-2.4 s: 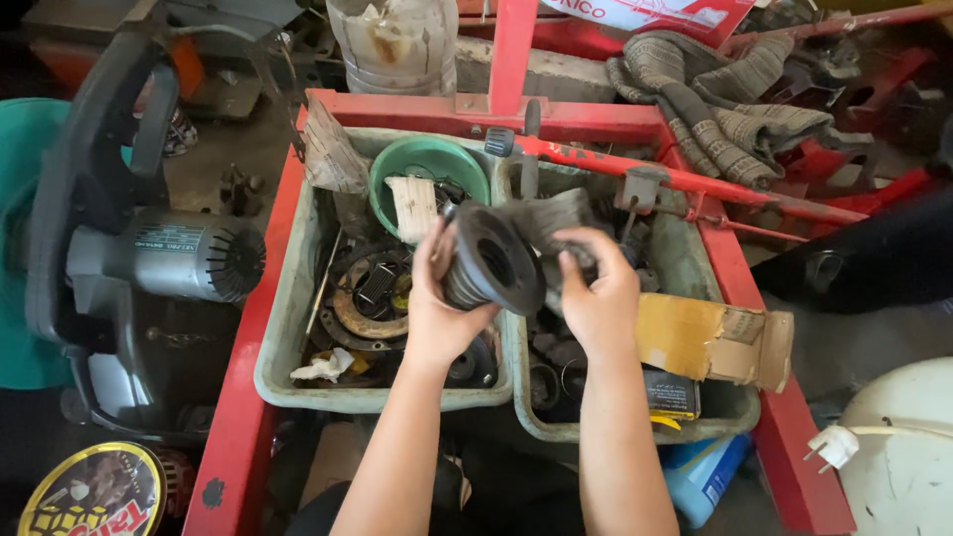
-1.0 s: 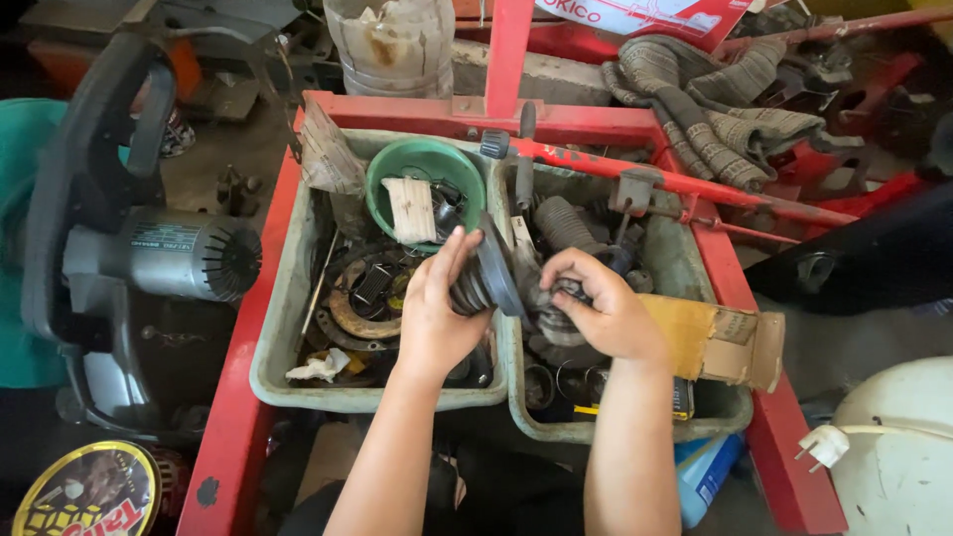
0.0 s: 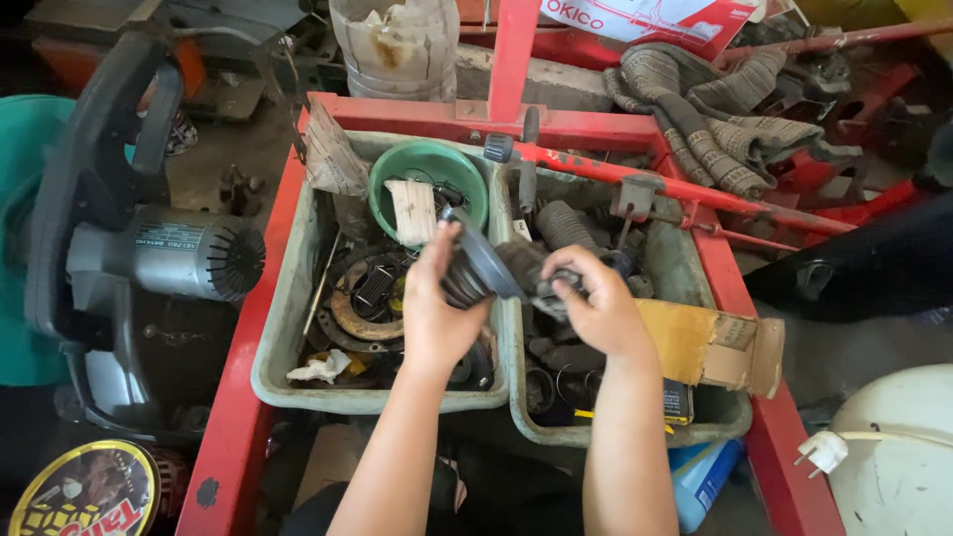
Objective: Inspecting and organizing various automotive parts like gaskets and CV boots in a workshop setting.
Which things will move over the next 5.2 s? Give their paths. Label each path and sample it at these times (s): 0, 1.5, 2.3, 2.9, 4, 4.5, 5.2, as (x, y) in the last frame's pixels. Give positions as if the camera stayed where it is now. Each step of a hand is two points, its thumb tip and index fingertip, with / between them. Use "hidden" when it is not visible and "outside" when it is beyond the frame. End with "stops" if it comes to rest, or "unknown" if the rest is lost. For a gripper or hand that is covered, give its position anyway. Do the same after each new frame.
dark ribbed rubber boot with wide flange: (476, 265) (455, 263) (449, 260) (428, 246) (447, 251) (447, 257) (451, 260)
grey cleaning rag: (536, 275) (525, 256) (491, 250) (513, 272) (500, 263) stops
left hand: (490, 296)/(445, 223) (451, 267)/(429, 250) (431, 259)/(449, 251) (399, 258)/(429, 243) (441, 263)/(427, 238) (453, 270)/(415, 241) (457, 274)/(418, 248)
right hand: (553, 285)/(549, 271) (515, 274)/(528, 246) (504, 278)/(507, 265) (516, 272)/(528, 248) (501, 284)/(480, 250) (504, 288)/(484, 253) (521, 293)/(481, 263)

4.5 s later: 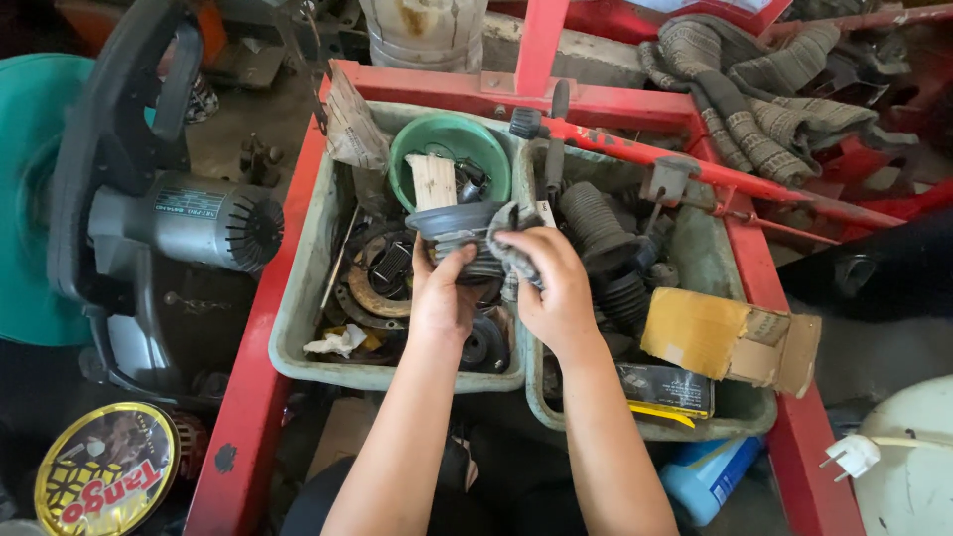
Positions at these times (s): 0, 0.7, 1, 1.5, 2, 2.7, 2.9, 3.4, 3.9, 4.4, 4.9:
grey cleaning rag: (515, 247) (517, 250) (522, 251) (535, 251) (512, 254) (548, 247) (536, 246) (566, 271) (520, 281) (510, 294) (509, 294)
left hand: (469, 251)/(431, 220) (473, 255)/(434, 227) (465, 250)/(457, 225) (445, 240)/(456, 215) (470, 250)/(425, 217) (437, 235)/(441, 218) (433, 235)/(456, 223) (444, 239)/(433, 214) (473, 248)/(437, 212) (495, 258)/(415, 211) (493, 260)/(402, 217)
right hand: (521, 271)/(503, 234) (538, 277)/(498, 244) (529, 264)/(506, 241) (540, 257)/(536, 229) (504, 277)/(499, 245) (592, 231)/(579, 208) (582, 234)/(568, 210) (571, 238)/(585, 227) (522, 262)/(514, 251) stops

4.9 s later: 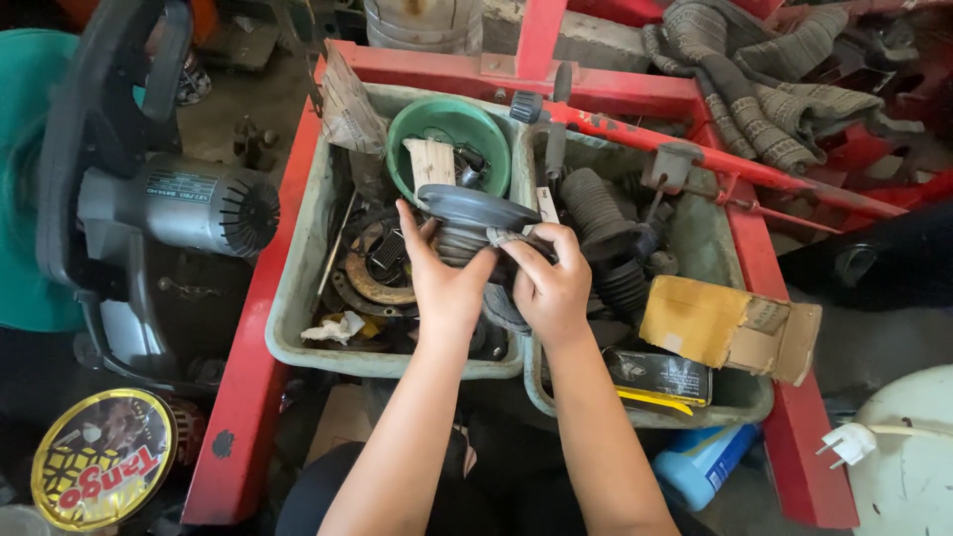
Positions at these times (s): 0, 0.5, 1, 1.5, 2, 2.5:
dark ribbed rubber boot with wide flange: (472, 223) (482, 227) (476, 225) (478, 227) (476, 234) (472, 244)
left hand: (491, 248)/(397, 203) (475, 242)/(449, 204) (440, 226)/(483, 220) (456, 235)/(448, 200) (467, 246)/(464, 213) (432, 244)/(476, 228)
right hand: (524, 255)/(505, 240) (533, 240)/(525, 240) stops

